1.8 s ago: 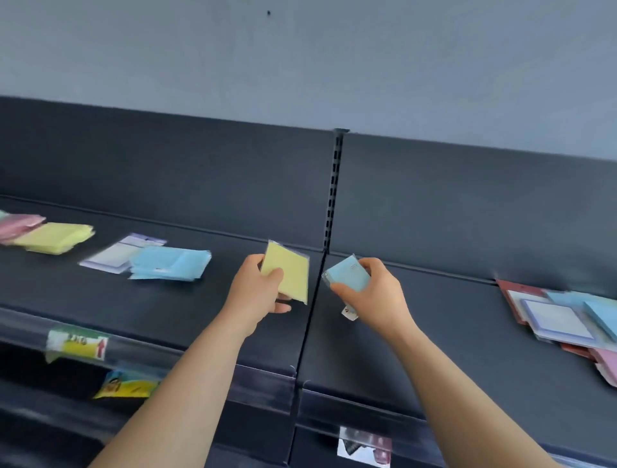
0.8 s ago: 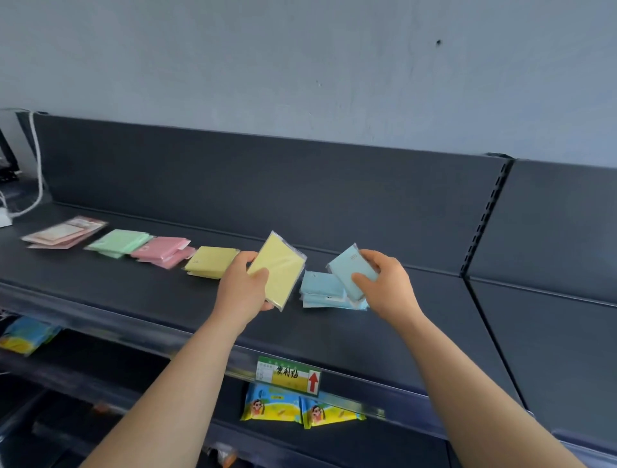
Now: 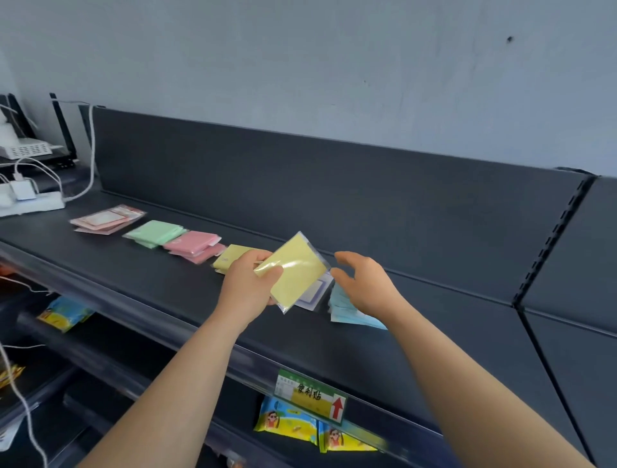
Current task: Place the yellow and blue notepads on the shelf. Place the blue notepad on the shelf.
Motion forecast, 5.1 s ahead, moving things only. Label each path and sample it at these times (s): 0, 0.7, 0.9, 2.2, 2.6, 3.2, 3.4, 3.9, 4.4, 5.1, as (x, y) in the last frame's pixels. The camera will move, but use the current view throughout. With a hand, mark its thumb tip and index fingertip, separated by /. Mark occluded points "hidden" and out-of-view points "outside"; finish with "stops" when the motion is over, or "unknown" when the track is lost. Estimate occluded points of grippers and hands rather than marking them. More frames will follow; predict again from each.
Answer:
yellow notepad: (293, 270) (231, 240) (228, 249) (272, 261) stops
left hand: (275, 265)/(276, 254) (218, 242)/(220, 229) (222, 245)/(220, 228) (565, 380)/(556, 352) outside outside outside outside outside outside
right hand: (334, 268)/(336, 250) (262, 256)/(270, 261) (262, 259)/(270, 263) outside outside outside outside outside outside outside

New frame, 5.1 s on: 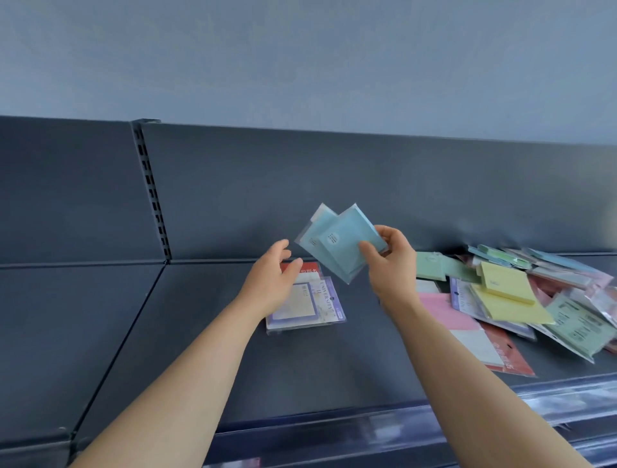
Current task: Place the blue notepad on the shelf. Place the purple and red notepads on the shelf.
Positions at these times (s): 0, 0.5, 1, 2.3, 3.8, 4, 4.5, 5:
small blue notepad: (351, 239) (270, 257) (15, 297) outside hidden outside stops
light blue notepad: (319, 236) (225, 266) outside outside hidden hidden hidden hidden
purple-bordered notepad: (304, 303) (304, 303) (304, 303) (304, 303) (295, 301) (283, 298) (228, 275) (227, 274)
red-bordered notepad: (307, 270) (307, 270) (307, 270) (307, 270) (307, 270) (307, 270) (293, 280) (290, 288)
left hand: (298, 258)/(288, 236) (200, 267)/(202, 263) outside outside (264, 296)/(251, 304) (266, 296)/(242, 290) (216, 281)/(198, 271) (200, 280)/(194, 271)
right hand: (365, 243)/(369, 231) (288, 253)/(287, 250) (64, 279)/(68, 277) outside (310, 312)/(321, 320) (310, 313)/(314, 325) (288, 295)/(299, 287) (278, 297)/(296, 280)

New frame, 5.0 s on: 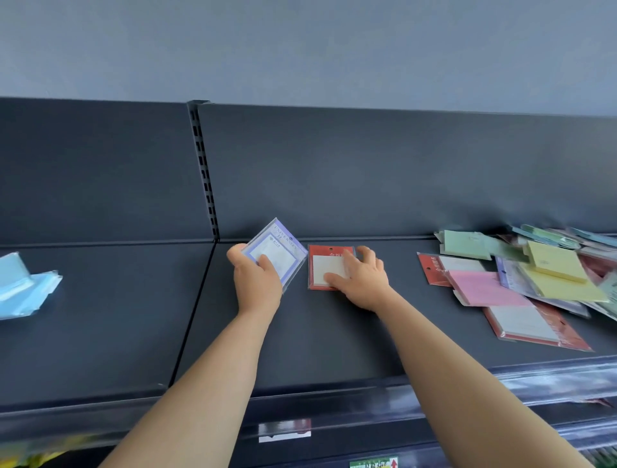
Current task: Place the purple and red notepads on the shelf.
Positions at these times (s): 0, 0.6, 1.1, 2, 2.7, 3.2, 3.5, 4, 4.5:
purple-bordered notepad: (275, 253) (293, 258) (274, 251) outside outside outside outside outside outside
red-bordered notepad: (331, 267) (340, 271) (322, 262) (5, 250) outside outside outside outside outside
left hand: (257, 257)/(249, 249) (286, 270)/(280, 253) (266, 271)/(259, 258) outside outside outside outside outside outside
right hand: (327, 274)/(341, 258) (328, 286)/(362, 242) (321, 274)/(343, 234) outside outside outside outside outside outside

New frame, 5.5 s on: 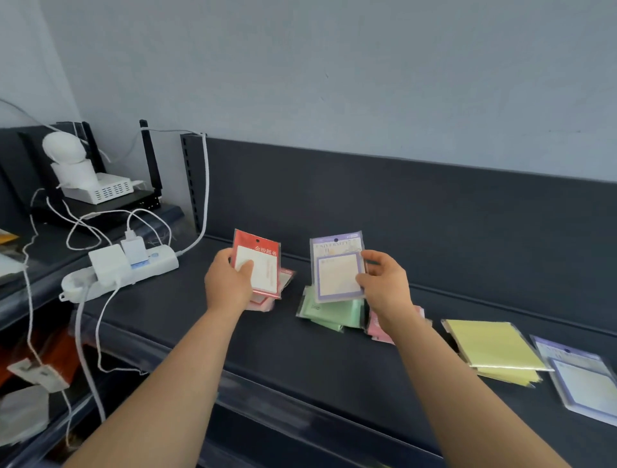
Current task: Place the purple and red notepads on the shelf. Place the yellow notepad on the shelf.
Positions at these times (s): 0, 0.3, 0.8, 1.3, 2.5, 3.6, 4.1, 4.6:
purple-bordered notepad: (338, 267) (345, 270) (404, 274) (565, 335) (601, 379) stops
red-bordered notepad: (256, 264) (260, 279) stops
left hand: (245, 260)/(239, 253) (243, 268)/(234, 263) (387, 285)/(381, 267) (549, 336)/(532, 309) outside outside outside outside
right hand: (365, 281)/(361, 257) (370, 282)/(374, 257) (437, 297)/(428, 276) outside outside outside outside outside

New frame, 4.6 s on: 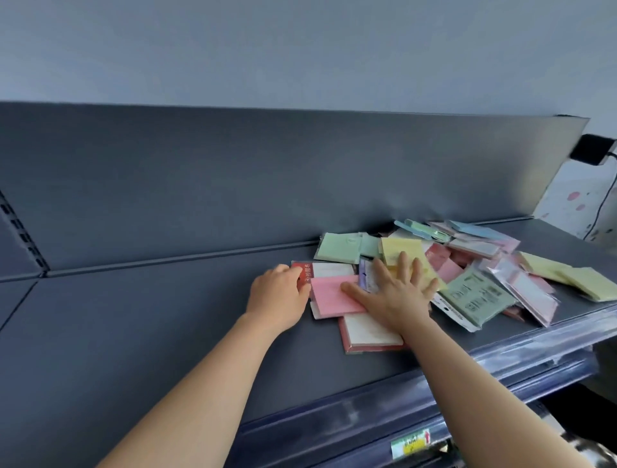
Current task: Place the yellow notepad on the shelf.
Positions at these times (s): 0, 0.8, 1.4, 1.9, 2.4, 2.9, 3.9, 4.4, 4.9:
small yellow notepad: (402, 250) (315, 250) (252, 261) (218, 264) (163, 253) (128, 297) outside hidden hidden
yellow notepad: (424, 274) (328, 272) (260, 289) (240, 296) (239, 290) (199, 282) outside outside outside
pink notepad: (336, 295) (289, 302) (217, 319) (196, 322) stops
purple-bordered notepad: (369, 276) (316, 285) (238, 308) (137, 348) stops
red-bordered notepad: (371, 331) (265, 347) stops
red-bordered notepad: (323, 271) (272, 272) (211, 280) (197, 284) (182, 288) stops
green notepad: (338, 247) (284, 249) (243, 248) (238, 255) stops
green notepad: (370, 245) (346, 244) (306, 249) (295, 252) stops
long green notepad: hidden (413, 271) (354, 282) (342, 285) stops
left hand: (306, 279)/(299, 272) (291, 278)/(268, 263) (214, 286)/(210, 272) (223, 276)/(202, 286) (144, 262)/(147, 260) (125, 301)/(128, 302) outside unknown
right hand: (343, 285)/(369, 266) (349, 258)/(361, 247) (280, 272)/(285, 260) (255, 287)/(254, 286) (241, 286)/(257, 271) (223, 288)/(205, 277) outside outside outside

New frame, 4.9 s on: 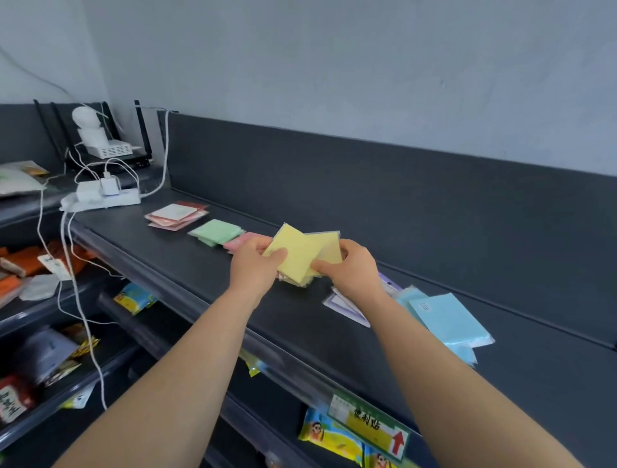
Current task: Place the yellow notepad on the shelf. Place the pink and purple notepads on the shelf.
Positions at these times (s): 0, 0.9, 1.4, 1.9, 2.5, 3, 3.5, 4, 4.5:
yellow notepad: (325, 249) (312, 259) stops
pink notepad: outside outside outside outside outside outside outside outside (581, 439)
left hand: (282, 250)/(278, 242) (283, 233)/(281, 230) (415, 271)/(417, 255) outside outside outside outside outside (538, 432)/(525, 393)
right hand: (314, 264)/(324, 254) (326, 253)/(337, 252) (458, 288)/(464, 285) outside outside outside outside outside outside

